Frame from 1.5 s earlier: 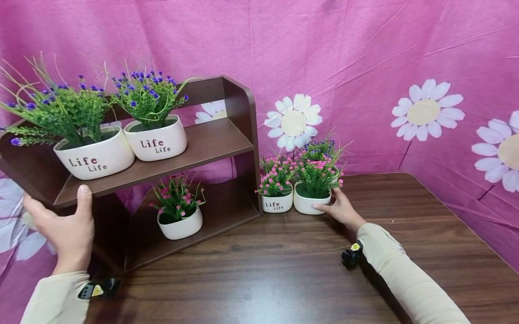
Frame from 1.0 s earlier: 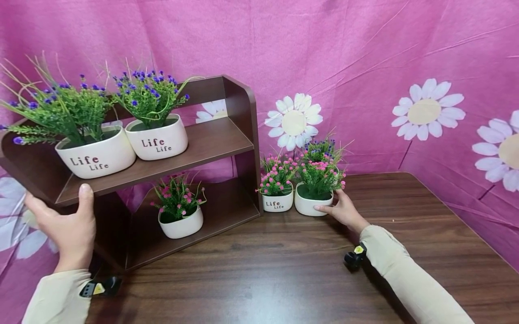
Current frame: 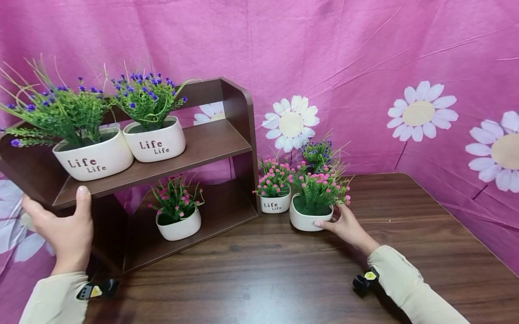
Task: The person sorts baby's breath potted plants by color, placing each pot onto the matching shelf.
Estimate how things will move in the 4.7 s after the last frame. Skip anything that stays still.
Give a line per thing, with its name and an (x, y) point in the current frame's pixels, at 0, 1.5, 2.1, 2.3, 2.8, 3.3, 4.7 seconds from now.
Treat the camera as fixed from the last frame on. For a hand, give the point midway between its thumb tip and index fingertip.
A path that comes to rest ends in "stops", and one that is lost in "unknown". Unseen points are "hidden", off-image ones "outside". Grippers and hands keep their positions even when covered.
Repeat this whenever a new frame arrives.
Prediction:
pink flowers in white pot: (314, 204) (251, 216) (232, 208) (228, 206) (223, 201) (220, 199) (216, 197)
right hand: (325, 210) (264, 221) (246, 212) (244, 209) (237, 204) (236, 204) (232, 198)

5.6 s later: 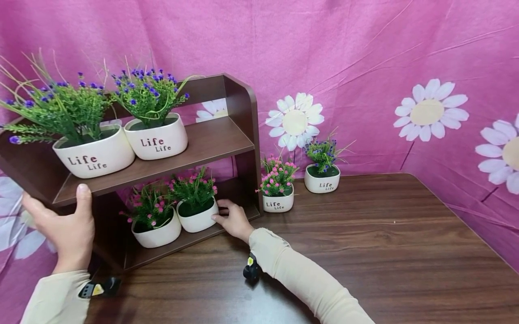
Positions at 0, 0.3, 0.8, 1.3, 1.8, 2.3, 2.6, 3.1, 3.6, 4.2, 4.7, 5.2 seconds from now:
pink flowers in white pot: (196, 204) (184, 207) stops
pink flowers in white pot: (154, 219) (141, 223) stops
pink flowers in white Life pot: (277, 188) (277, 188) (277, 188) (277, 188) (277, 188) (277, 188) (277, 188) (277, 189) (277, 189) (278, 189) (281, 195) (283, 202)
right hand: (218, 211) (208, 219) (204, 222) (204, 222) (235, 223) (279, 223) (297, 210) (295, 195) (290, 192) (291, 193) (295, 198) (298, 207)

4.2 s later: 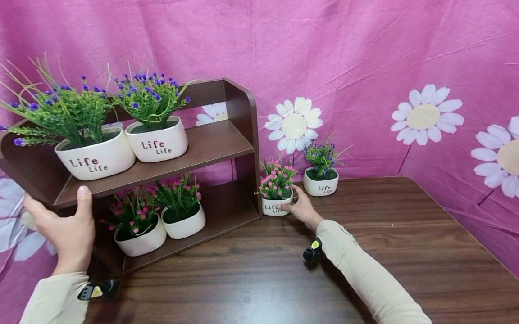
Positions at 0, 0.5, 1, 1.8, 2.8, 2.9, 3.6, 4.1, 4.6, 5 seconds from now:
pink flowers in white Life pot: (277, 192) (280, 197) (282, 205) (254, 218) (227, 209) (227, 207) (222, 199) stops
right hand: (290, 196) (294, 201) (297, 209) (268, 222) (241, 211) (240, 210) (236, 201) (236, 203) (236, 204) (240, 205)

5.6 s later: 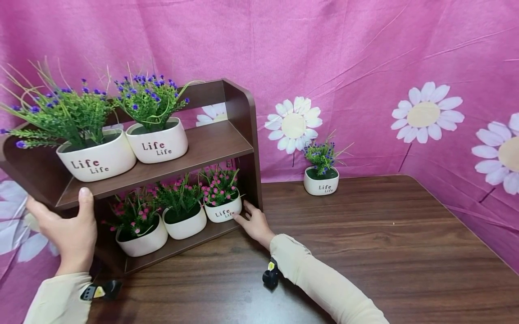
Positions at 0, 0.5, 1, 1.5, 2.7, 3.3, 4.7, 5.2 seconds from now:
purple flowers in white Life pot: (321, 171) (321, 171) (321, 171) (321, 171) (321, 171) (319, 173) (319, 172) (311, 162)
right hand: (243, 209) (251, 218) (279, 214) (315, 199) (340, 176) (336, 179) (334, 180) (328, 171)

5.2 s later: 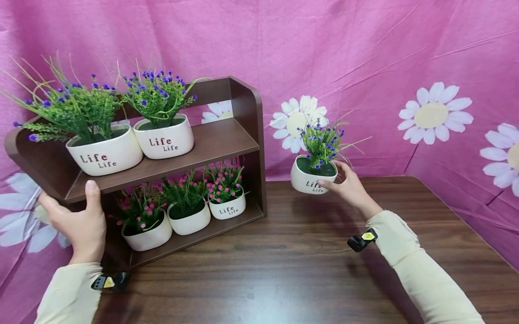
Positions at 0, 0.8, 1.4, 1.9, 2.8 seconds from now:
purple flowers in white Life pot: (316, 161) (290, 129) (232, 114) (216, 110) (213, 109)
right hand: (333, 171) (303, 147) (249, 128) (231, 119) (237, 121)

